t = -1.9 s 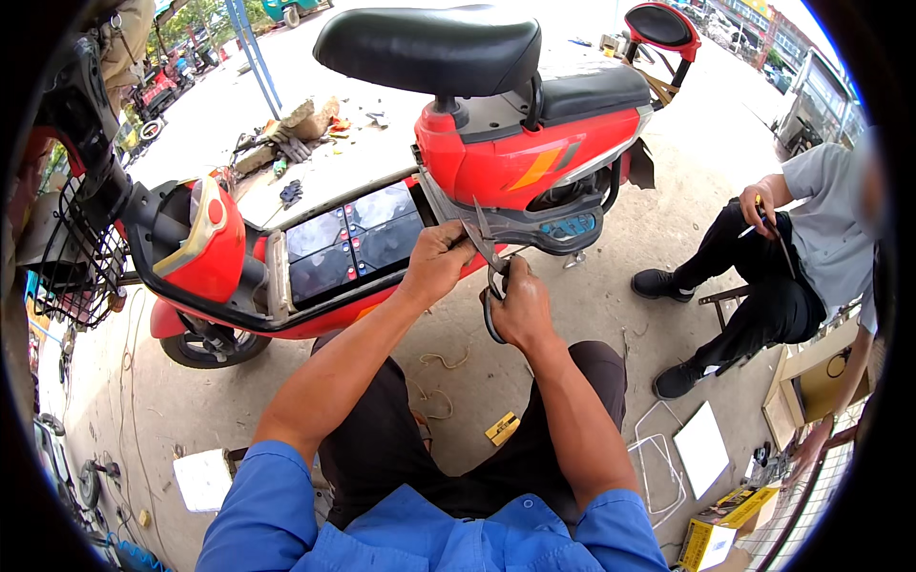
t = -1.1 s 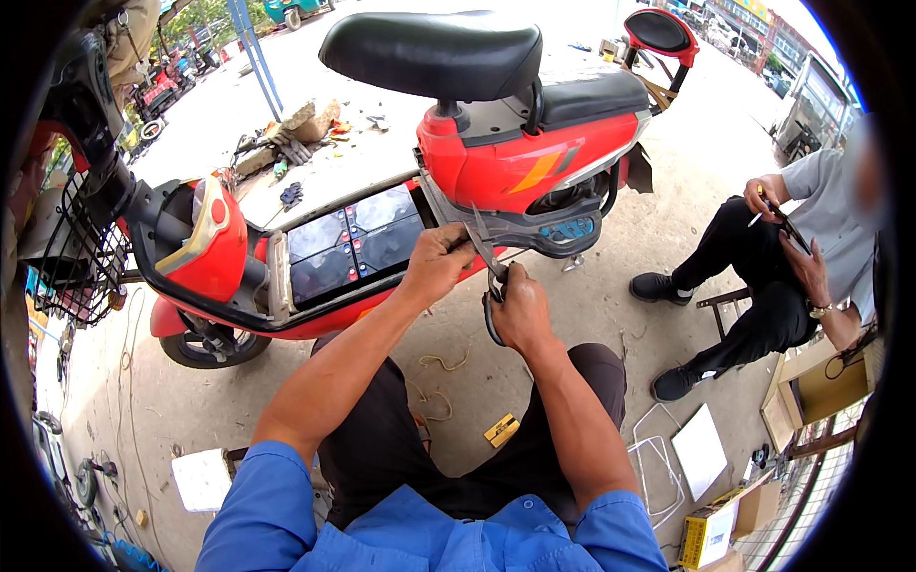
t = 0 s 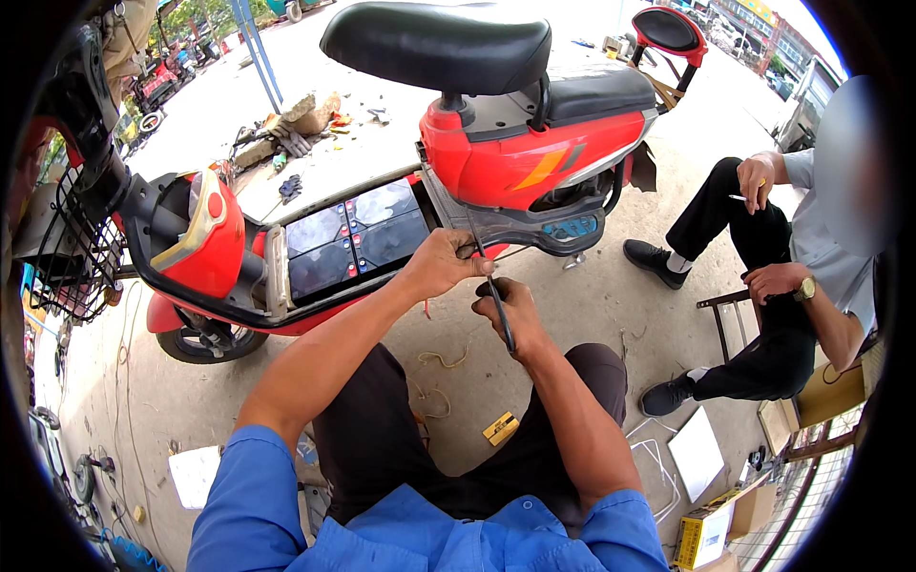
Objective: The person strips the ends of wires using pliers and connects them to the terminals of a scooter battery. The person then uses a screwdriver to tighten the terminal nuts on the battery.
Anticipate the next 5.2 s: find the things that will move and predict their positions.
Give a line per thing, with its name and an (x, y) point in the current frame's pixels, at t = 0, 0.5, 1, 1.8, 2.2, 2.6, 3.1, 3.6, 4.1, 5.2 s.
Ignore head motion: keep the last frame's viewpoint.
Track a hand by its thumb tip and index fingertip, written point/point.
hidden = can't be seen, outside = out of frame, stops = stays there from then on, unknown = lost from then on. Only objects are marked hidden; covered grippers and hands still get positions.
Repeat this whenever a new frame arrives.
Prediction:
large black-handled scissors: (492, 290) (538, 265) (557, 256) stops
red and black wires: (471, 252) (488, 261) (495, 266) (489, 258) stops
left hand: (501, 265)/(463, 266) (509, 276)/(475, 274) (502, 283)/(492, 279) (498, 262)/(495, 266) stops
right hand: (483, 294)/(486, 299) (510, 283)/(507, 280) (514, 263)/(521, 261) (507, 265)/(518, 263) (509, 266)/(520, 265) (508, 264)/(519, 264) stops

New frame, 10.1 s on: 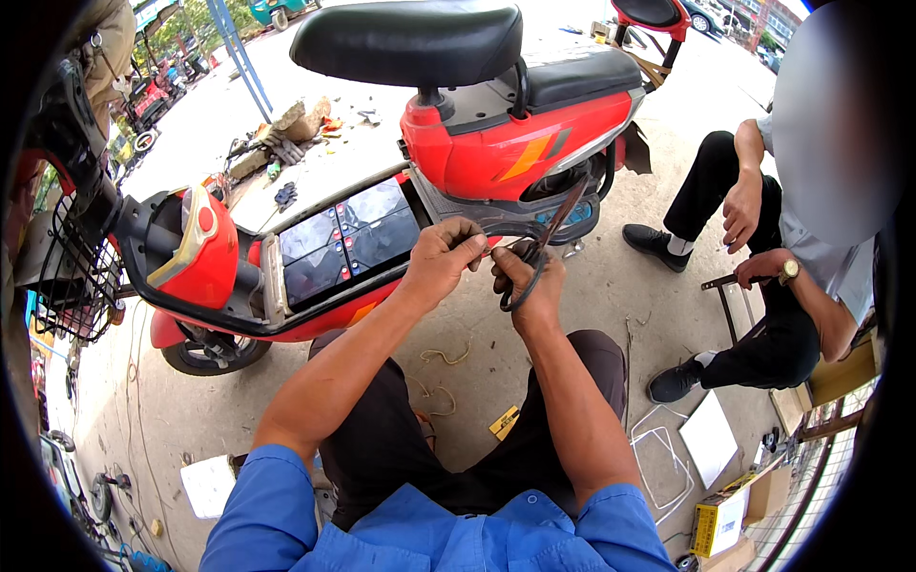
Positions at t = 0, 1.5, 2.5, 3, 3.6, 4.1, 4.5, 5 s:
large black-handled scissors: (542, 243) (491, 376) (479, 386) stops
left hand: (484, 239)/(484, 245) (469, 240)/(472, 246) (476, 255)/(475, 261) (475, 252)/(476, 254) (483, 257)/(483, 259) stops
right hand: (498, 250)/(504, 257) (485, 390)/(492, 389) (487, 262)/(492, 263) (492, 264)/(495, 259) (503, 254)/(501, 269) (493, 265)/(501, 262) (506, 255)/(497, 272) (494, 264)/(486, 280)

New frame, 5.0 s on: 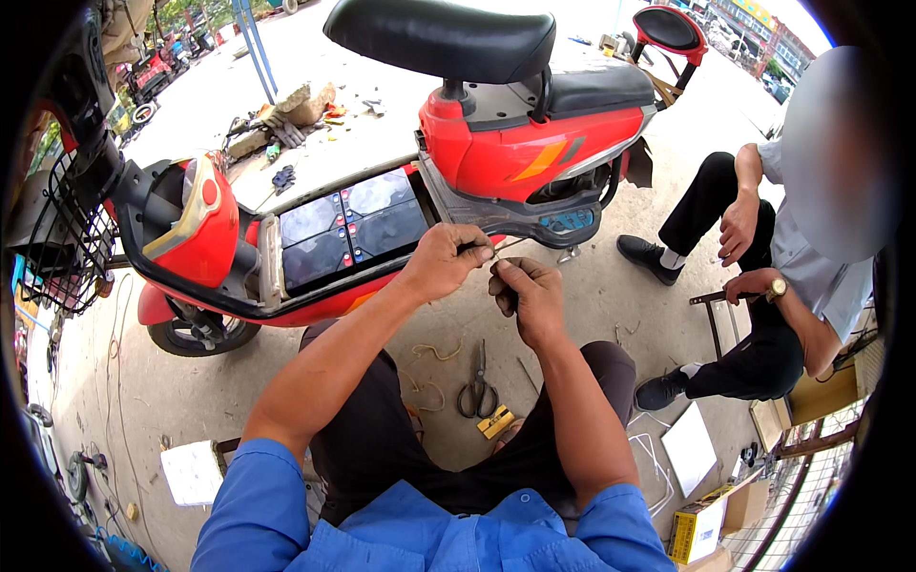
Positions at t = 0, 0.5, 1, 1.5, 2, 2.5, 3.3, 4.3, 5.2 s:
red and black wires: (481, 247) (480, 261) (482, 271) (482, 261) (484, 266) (483, 261) (484, 258) (482, 257) (483, 245)
left hand: (489, 254)/(487, 254) (484, 275)/(484, 268) (483, 281)/(484, 273) (482, 269)/(481, 264) (484, 272)/(486, 266) (484, 268)/(483, 263) (486, 265)/(486, 261) (491, 266)/(488, 271) (494, 252)/(491, 247)
right hand: (501, 262)/(491, 278) (503, 283)/(502, 263) (496, 280)/(498, 289) (503, 275)/(507, 266) (502, 269)/(495, 282) (503, 276)/(509, 271) (503, 272)/(508, 265) (505, 280)/(501, 261) (504, 247)/(501, 261)

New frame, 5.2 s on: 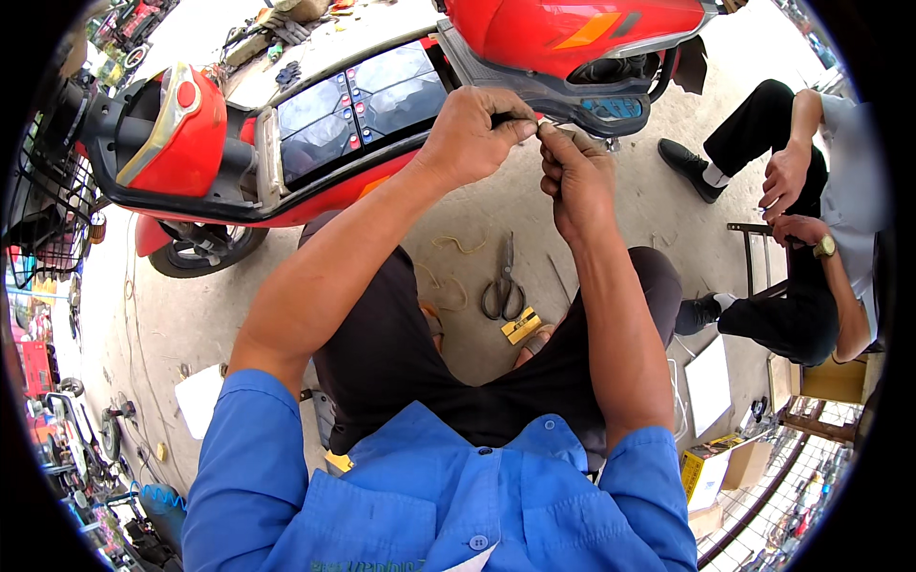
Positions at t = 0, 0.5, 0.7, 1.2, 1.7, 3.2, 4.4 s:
red and black wires: (518, 120) (513, 118) (498, 109) (461, 95) (442, 69) (496, 110) (518, 115)
small clear bag of screws: hidden hidden hidden hidden (573, 276) hidden (547, 137)
left hand: (532, 129)/(529, 124) (520, 126)/(521, 122) (504, 109)/(505, 107) (472, 79)/(473, 78) (453, 71)/(456, 50) (513, 131)/(508, 108) (533, 122)/(532, 127)
right hand: (545, 124)/(541, 141) (538, 127)/(538, 139) (531, 121)/(530, 140) (714, 211)/(690, 228) (629, 425)/(625, 429) (583, 229)/(584, 239) (561, 125)/(547, 128)

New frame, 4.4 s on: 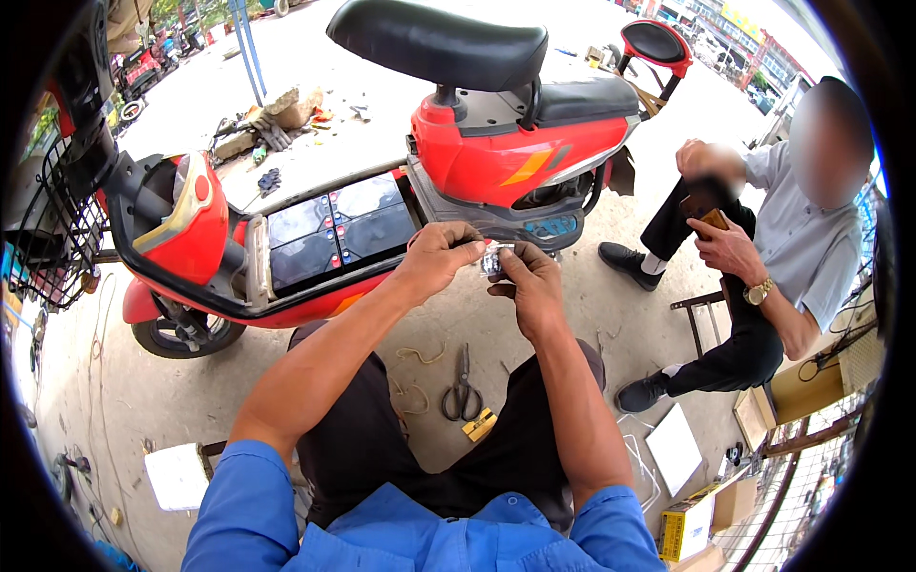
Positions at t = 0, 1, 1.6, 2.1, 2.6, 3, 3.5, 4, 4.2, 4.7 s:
small clear bag of screws: (494, 260) (499, 274) (498, 278) (497, 283) (496, 279) (492, 271) (489, 265) (498, 261) (501, 261) (511, 266)
left hand: (482, 248)/(482, 252) (490, 260)/(485, 267) (493, 265)/(491, 265) (492, 269)/(491, 267) (487, 256)/(489, 257) (490, 258)/(489, 257) (491, 253)/(488, 257) (492, 262)/(490, 263) stops
right hand: (504, 249)/(494, 253) (499, 261)/(494, 268) (500, 259)/(492, 267) (497, 264)/(490, 271) (497, 254)/(486, 255) (495, 245)/(483, 246) (496, 240)/(481, 247) (507, 237)/(495, 247) (512, 236)/(502, 247) (517, 236)/(510, 252)

